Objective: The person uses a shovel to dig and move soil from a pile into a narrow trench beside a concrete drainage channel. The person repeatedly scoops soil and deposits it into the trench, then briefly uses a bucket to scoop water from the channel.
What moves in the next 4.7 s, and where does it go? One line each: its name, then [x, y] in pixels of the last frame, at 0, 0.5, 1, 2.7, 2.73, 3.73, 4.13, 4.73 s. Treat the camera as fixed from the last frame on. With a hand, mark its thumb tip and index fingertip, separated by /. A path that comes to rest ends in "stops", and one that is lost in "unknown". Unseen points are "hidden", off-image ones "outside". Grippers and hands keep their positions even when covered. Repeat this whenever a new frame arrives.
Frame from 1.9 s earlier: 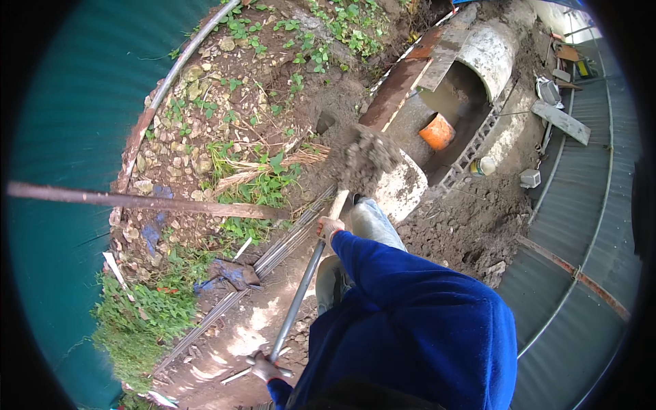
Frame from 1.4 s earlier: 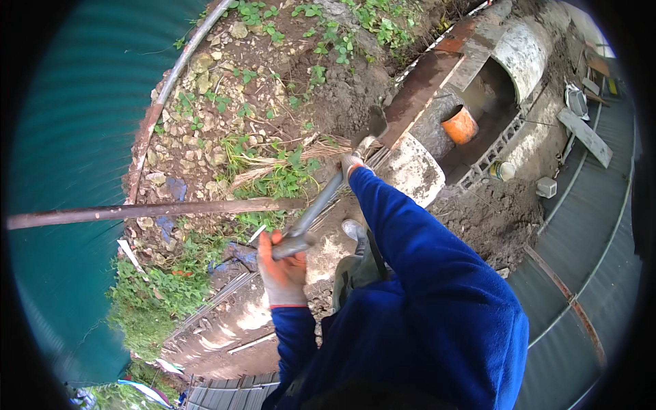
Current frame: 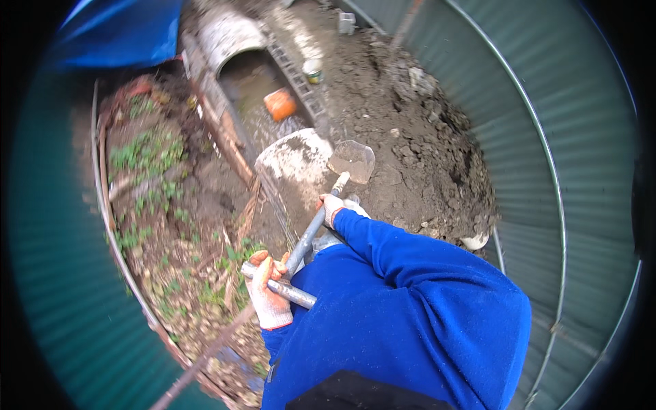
metal T-handle shovel: [315, 225] [399, 156] [435, 130] [421, 91] [421, 90] [400, 106] [396, 104] [382, 130]
left hand: [267, 261]/[262, 252] [406, 143]/[400, 137] [437, 116]/[433, 113] [412, 90]/[413, 90] [412, 91]/[412, 90] [415, 94]/[413, 98] [393, 105]/[390, 108] [337, 146]/[335, 149]
right hand: [322, 194]/[321, 197] [394, 142]/[391, 145] [452, 149]/[459, 139] [416, 93]/[416, 99] [414, 95]/[415, 99] [409, 104]/[406, 101] [385, 110]/[389, 104] [373, 134]/[370, 135]

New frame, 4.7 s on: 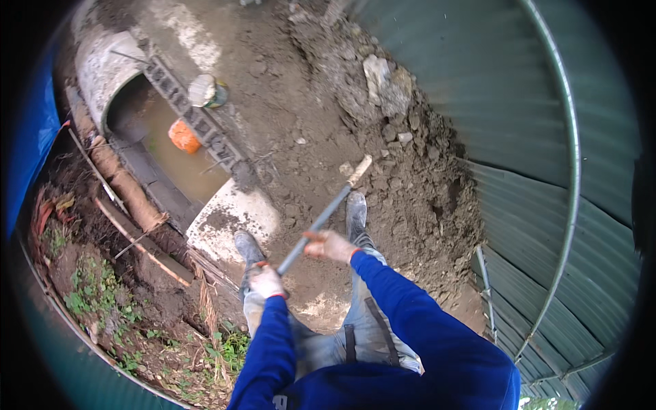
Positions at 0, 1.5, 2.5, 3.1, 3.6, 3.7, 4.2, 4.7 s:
metal T-handle shovel: [326, 213] [314, 314] [317, 382] [288, 403] [254, 396] [236, 394] [196, 377] [189, 399]
left hand: [265, 266]/[265, 266] [234, 374]/[234, 374] outside outside outside outside outside/[202, 409] outside
right hand: [311, 245]/[308, 233] [350, 244]/[352, 248] [323, 320]/[328, 326] [263, 360]/[265, 363] [222, 353]/[224, 354] [213, 349]/[215, 351] [191, 349]/[193, 350] [191, 371]/[193, 375]

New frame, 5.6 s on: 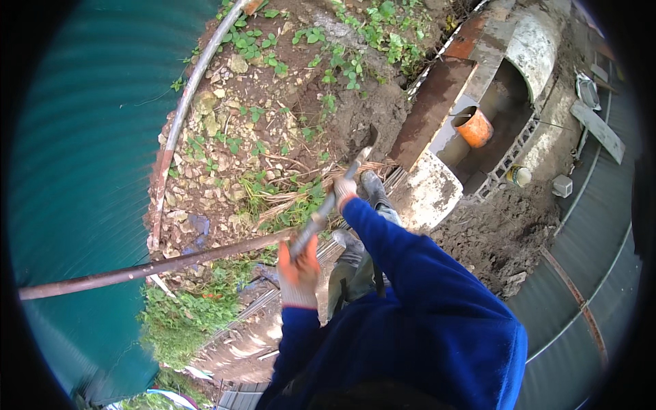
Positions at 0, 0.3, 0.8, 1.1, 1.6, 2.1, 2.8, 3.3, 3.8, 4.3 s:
metal T-handle shovel: [331, 201] [330, 253] [342, 251] [345, 233] [343, 219] [352, 221] [361, 235] [372, 304] [419, 330] [440, 356]
left hand: [280, 240]/[294, 237] [259, 310]/[277, 305] [300, 326]/[293, 313] [335, 303]/[309, 278] [329, 273]/[320, 264] [330, 284]/[317, 270] [345, 268]/[333, 255] [362, 324]/[357, 311] [419, 361]/[426, 350] [425, 386]/[431, 382]
right hand: [334, 180]/[334, 182] [336, 225]/[338, 229] [344, 214]/[350, 216] [345, 199]/[352, 199] [338, 219]/[343, 211] [341, 207]/[350, 201] [431, 244]/[430, 243] [403, 293]/[406, 285] [430, 316]/[424, 310] [446, 339]/[441, 331]

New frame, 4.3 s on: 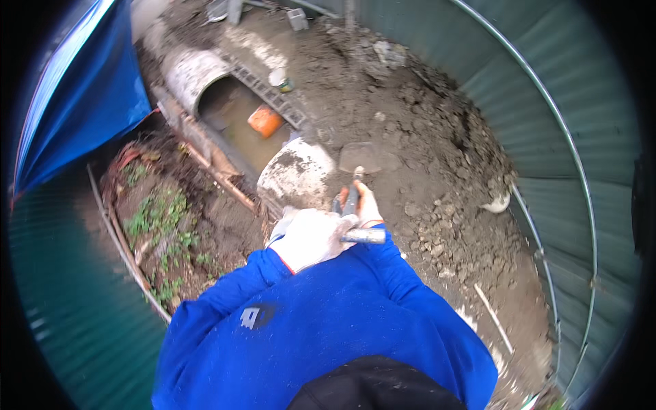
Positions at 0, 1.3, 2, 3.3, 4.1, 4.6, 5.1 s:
metal T-handle shovel: [353, 200] [239, 300] [194, 276] [203, 281] [214, 302] [228, 278] [314, 219]
left hand: [352, 242]/[351, 230] [225, 342]/[216, 336] [190, 289]/[193, 294] [203, 294]/[205, 302] [221, 319]/[225, 317] [243, 292]/[232, 287] [316, 263]/[308, 242]
right hand: [360, 180]/[354, 186] [249, 273]/[252, 277] [233, 244]/[236, 245] [270, 218]/[275, 213] [360, 248]/[366, 243] [360, 229]/[359, 220] [326, 200]/[321, 214]

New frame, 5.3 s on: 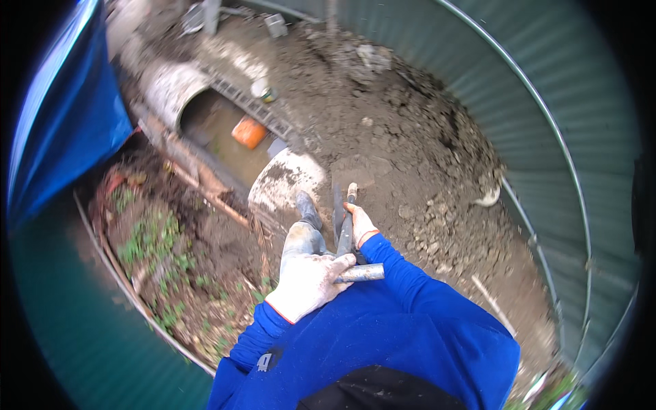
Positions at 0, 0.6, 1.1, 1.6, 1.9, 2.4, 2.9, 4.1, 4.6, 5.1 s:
metal T-handle shovel: [346, 231] [359, 123] [359, 124] [377, 165] [385, 177] [384, 152] [371, 144] [352, 100] [352, 135] [340, 126]
left hand: [349, 281]/[353, 260] [350, 148]/[356, 140] [387, 150]/[385, 148] [394, 199]/[394, 197] [383, 210]/[381, 207] [401, 145]/[397, 144] [400, 152]/[402, 148] [345, 100]/[353, 99] [341, 157]/[343, 152] [329, 141]/[331, 140]
right hand: [345, 203]/[345, 208] [374, 133]/[363, 136] [390, 155]/[393, 146] [394, 205]/[398, 200] [387, 210]/[396, 206] [396, 169]/[399, 160] [391, 166]/[396, 162] [350, 111]/[353, 115] [343, 162]/[352, 155] [326, 147]/[333, 142]

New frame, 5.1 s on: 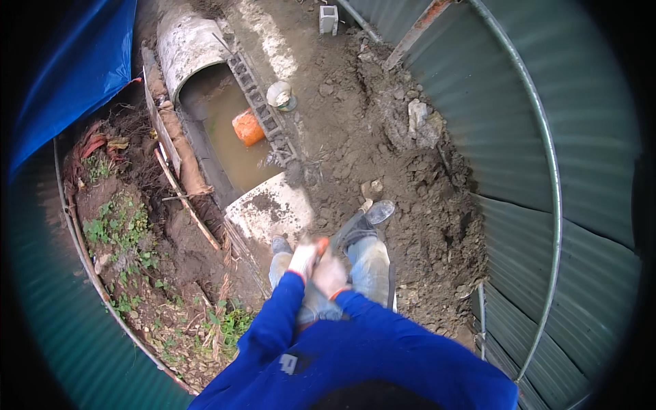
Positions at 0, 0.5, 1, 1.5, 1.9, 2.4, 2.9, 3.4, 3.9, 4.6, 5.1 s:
metal T-handle shovel: [346, 228] [317, 242] [326, 250] [323, 298] [312, 336] [285, 359] [197, 301] [178, 280] [219, 332] [305, 368] [378, 375]
left hand: [327, 240]/[330, 235] [271, 264]/[270, 262] [270, 291]/[270, 290] [270, 346]/[272, 345] [270, 382]/[271, 381] outside [223, 360]/[226, 356] [200, 336]/[204, 331] [235, 387]/[236, 380] [277, 400]/[270, 392] [382, 385]/[380, 379]
right hand: [321, 256]/[331, 247] [319, 253]/[327, 250] [340, 222]/[340, 226] [338, 258]/[341, 264] [325, 294]/[326, 301] [271, 326]/[273, 329] [188, 273]/[192, 278] [173, 262]/[176, 265] [214, 314]/[216, 317] [311, 331]/[308, 336] [378, 366]/[375, 357]

